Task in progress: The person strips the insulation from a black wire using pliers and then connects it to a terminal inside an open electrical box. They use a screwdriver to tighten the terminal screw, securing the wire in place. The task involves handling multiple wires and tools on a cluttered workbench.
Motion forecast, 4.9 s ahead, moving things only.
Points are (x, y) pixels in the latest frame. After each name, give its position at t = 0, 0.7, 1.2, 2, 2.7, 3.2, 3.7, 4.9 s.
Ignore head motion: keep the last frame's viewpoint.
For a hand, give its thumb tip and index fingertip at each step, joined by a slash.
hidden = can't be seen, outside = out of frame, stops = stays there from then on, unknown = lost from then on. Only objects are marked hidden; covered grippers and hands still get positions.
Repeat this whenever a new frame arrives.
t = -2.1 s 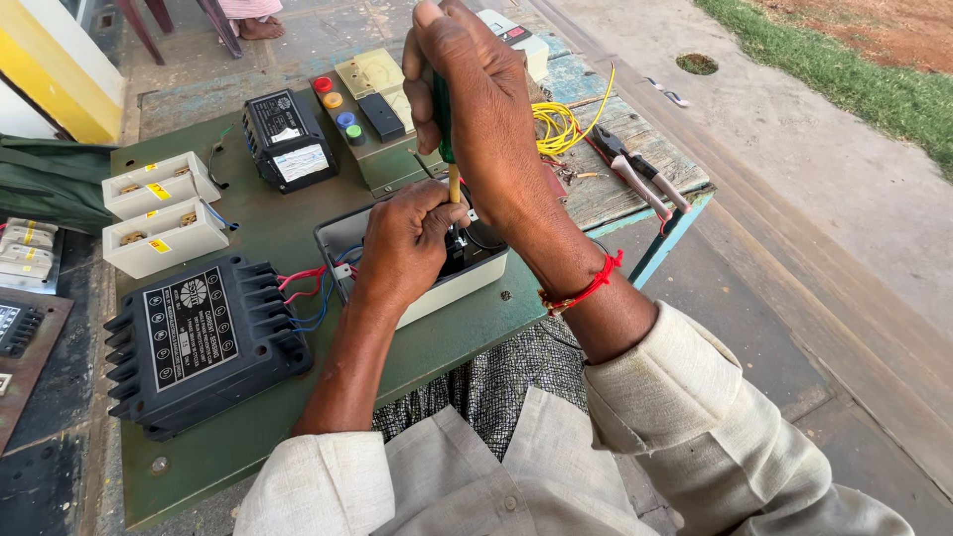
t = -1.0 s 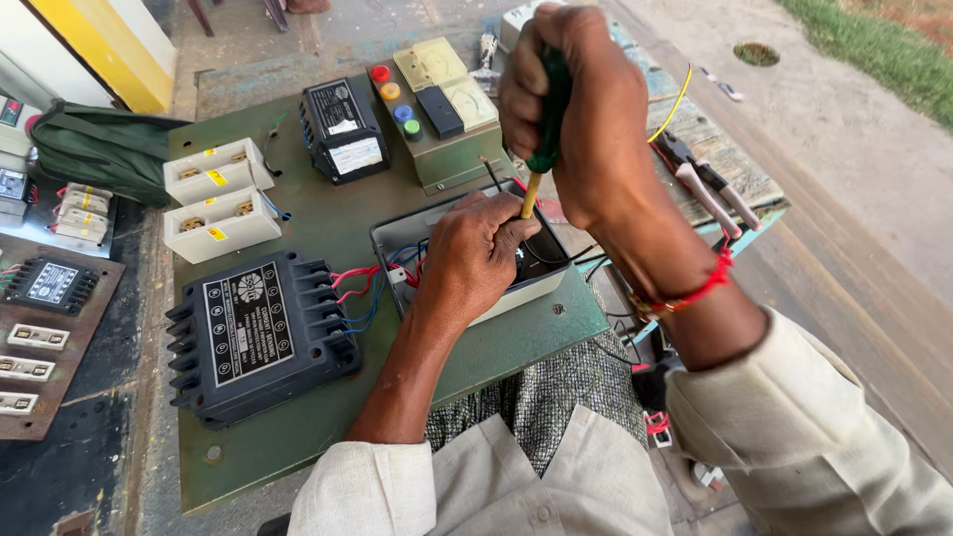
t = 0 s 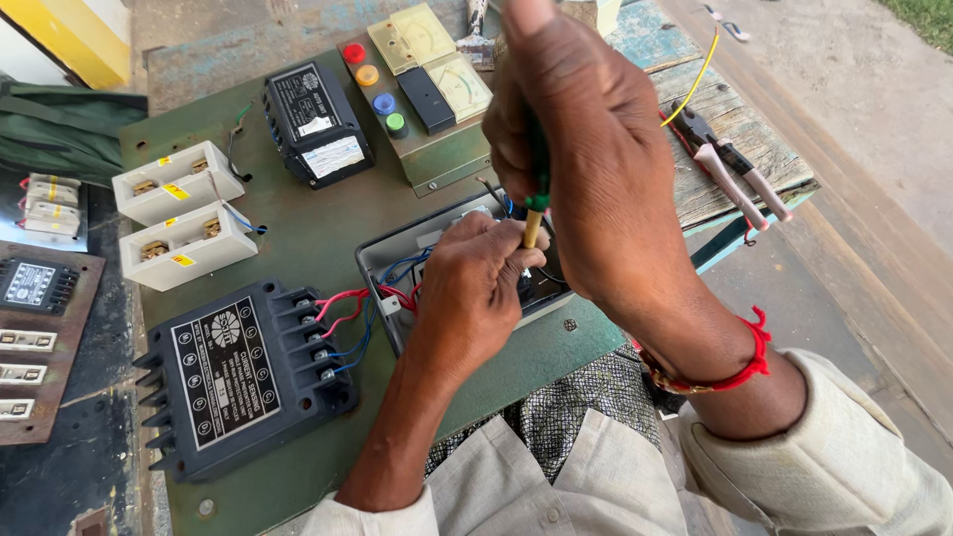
green-handled screwdriver: (538, 198) (551, 157) (545, 184) (508, 201) (413, 196) (413, 197) (417, 198) (409, 203)
black wire: (548, 277) (548, 277) (548, 277) (548, 277) (532, 262) (534, 256) (537, 253) (532, 262)
left hand: (531, 251)/(539, 240) (537, 240)/(549, 223) (550, 230)/(545, 203) (543, 234)/(523, 219) (487, 228)/(476, 225) (488, 230)/(478, 225) (488, 230)/(480, 226) (490, 236)/(477, 236)
right hand: (542, 5)/(522, 130) outside/(531, 160) outside/(507, 127) (554, 130)/(527, 163) (549, 292)/(546, 277) (555, 290)/(555, 263) (554, 280)/(560, 256) (548, 291)/(551, 263)

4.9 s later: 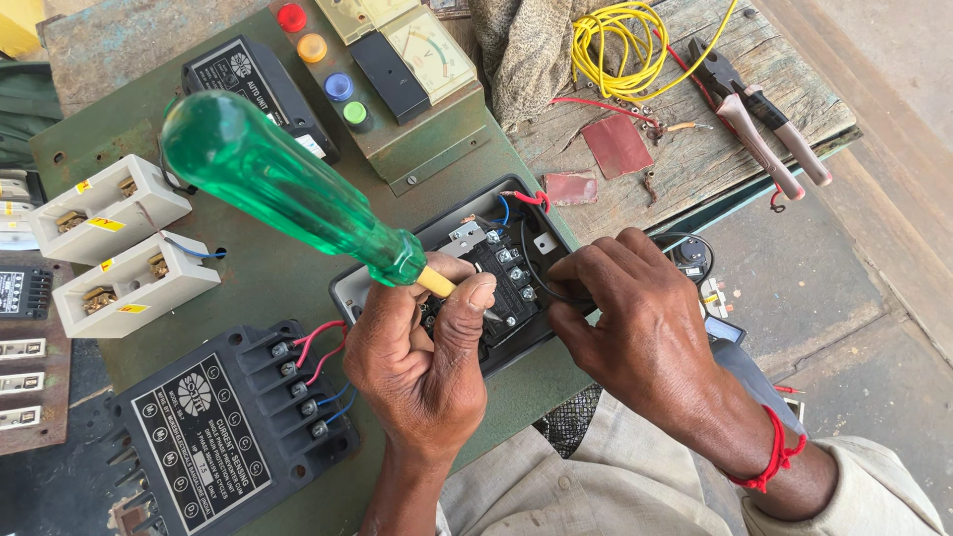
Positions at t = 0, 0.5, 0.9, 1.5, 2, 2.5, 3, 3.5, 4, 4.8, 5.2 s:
green-handled screwdriver: (372, 244) (376, 242) (373, 250) (375, 252) (386, 254) (390, 258) (487, 228) (412, 210) (442, 209) stops
black wire: (538, 278) (538, 280) (540, 279) (543, 279) (547, 278) (572, 250) (533, 272) (549, 274) (550, 269) (533, 277) (532, 279)
left hand: (484, 282)/(467, 276) (488, 279)/(473, 270) (481, 283)/(470, 277) (481, 283)/(470, 273) (487, 286)/(476, 280) (489, 290)/(474, 279) (484, 278)/(470, 271) (390, 278)/(375, 232) (497, 315)/(424, 223) (527, 335)/(445, 222) (524, 334)/(443, 224)
right hand: (559, 313)/(562, 284) (554, 315)/(556, 285) (559, 312)/(548, 277) (564, 312)/(556, 280) (560, 314)/(574, 286) (619, 282)/(625, 272) (573, 327)/(557, 303) (579, 294)/(563, 268) (587, 278)/(585, 259) (571, 305)/(549, 267) (568, 316)/(549, 287)

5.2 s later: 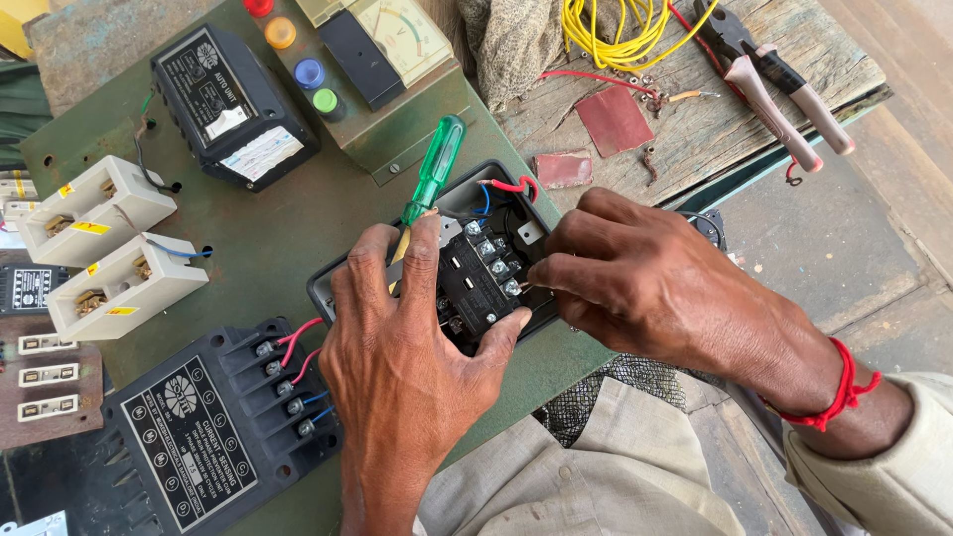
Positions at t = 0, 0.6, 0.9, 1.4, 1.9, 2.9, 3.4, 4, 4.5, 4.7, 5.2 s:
black wire: (526, 268) (530, 274) (530, 274) (530, 274) (524, 270) (527, 264) (535, 274) (549, 273) stops
right hand: (566, 305)/(543, 276) (557, 299)/(564, 281) (556, 299)/(566, 281) (555, 296)/(553, 283) (559, 296)/(543, 272) (545, 283)/(540, 253) (551, 288)/(550, 268) (548, 336)/(571, 282) (551, 296)/(566, 295) (551, 288)/(570, 297) (549, 291)/(557, 287)

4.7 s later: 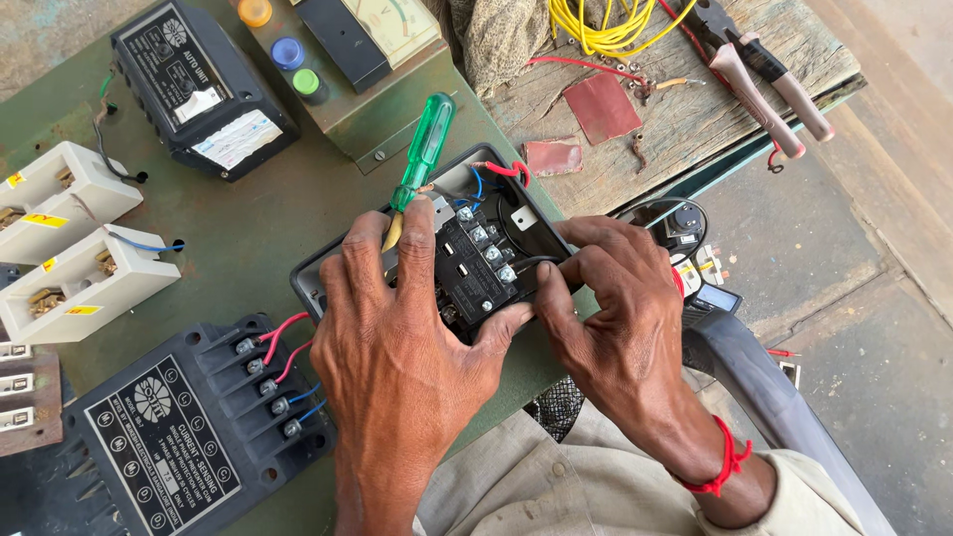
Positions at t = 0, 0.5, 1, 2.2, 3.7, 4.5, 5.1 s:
green-handled screwdriver: (408, 189) (410, 187) (394, 227) (596, 261) (613, 231) (940, 216) (726, 354)
black wire: (539, 259) (540, 259) (545, 260) (464, 189) (455, 140) (462, 121) (471, 101)
left hand: (521, 320)/(423, 197) (519, 320)/(424, 197) (435, 286)/(352, 229) (522, 290)/(554, 267) (537, 245)/(557, 237) (531, 239)/(550, 238) (529, 244)/(549, 247)
right hand: (545, 277)/(563, 286) (542, 280)/(550, 276) (542, 284)/(544, 273) (544, 298)/(548, 259) (614, 281)/(650, 265) outside (768, 382)/(881, 293)

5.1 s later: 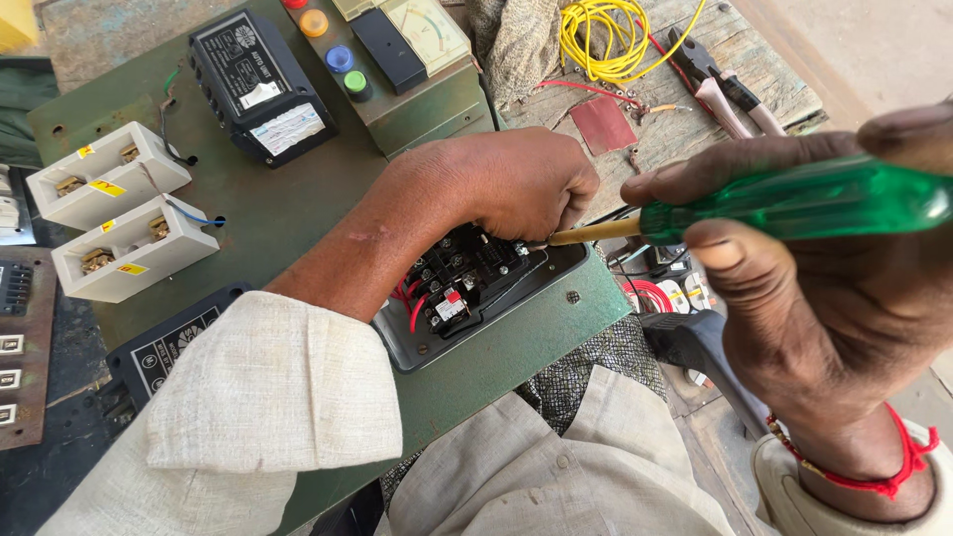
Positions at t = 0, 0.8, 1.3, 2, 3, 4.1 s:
green-handled screwdriver: (677, 222) (635, 196) (622, 188) (621, 173) (610, 195) (593, 167)
left hand: (534, 227)/(551, 230) (534, 216)/(553, 227) (556, 231)/(557, 221) (553, 237)/(548, 224) (540, 232)/(549, 222) (544, 236)/(554, 218)
right hand: (703, 230)/(768, 169) (634, 217)/(748, 112) (605, 206)/(698, 108) (564, 208)/(656, 57) (596, 196)/(664, 49) (563, 197)/(594, 66)

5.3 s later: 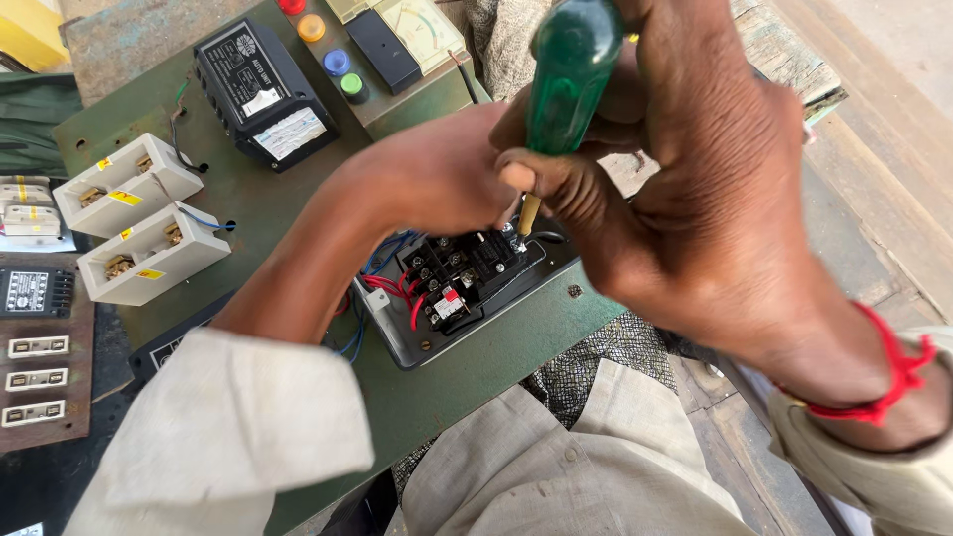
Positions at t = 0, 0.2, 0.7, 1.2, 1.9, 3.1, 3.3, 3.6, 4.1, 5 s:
green-handled screwdriver: (551, 141) (557, 127) (533, 166) (511, 195) (532, 140) (529, 173) (530, 163) (534, 171) (548, 189) (527, 174)
left hand: (531, 191)/(534, 187) (551, 243)/(541, 224) (549, 229)/(536, 234) (531, 238)/(532, 224) (534, 228)/(536, 210) (535, 238)/(539, 224) (532, 234)/(538, 221) (532, 236)/(539, 225) (530, 247)/(529, 242) (533, 239)/(532, 220)
right hand: (517, 155)/outside (522, 135)/outside (622, 15)/(531, 112) (511, 1)/(519, 153) outside/(512, 135) (466, 32)/(523, 163) (473, 22)/(523, 158) (481, 24)/(524, 167) (461, 75)/(548, 185) (442, 46)/(509, 164)

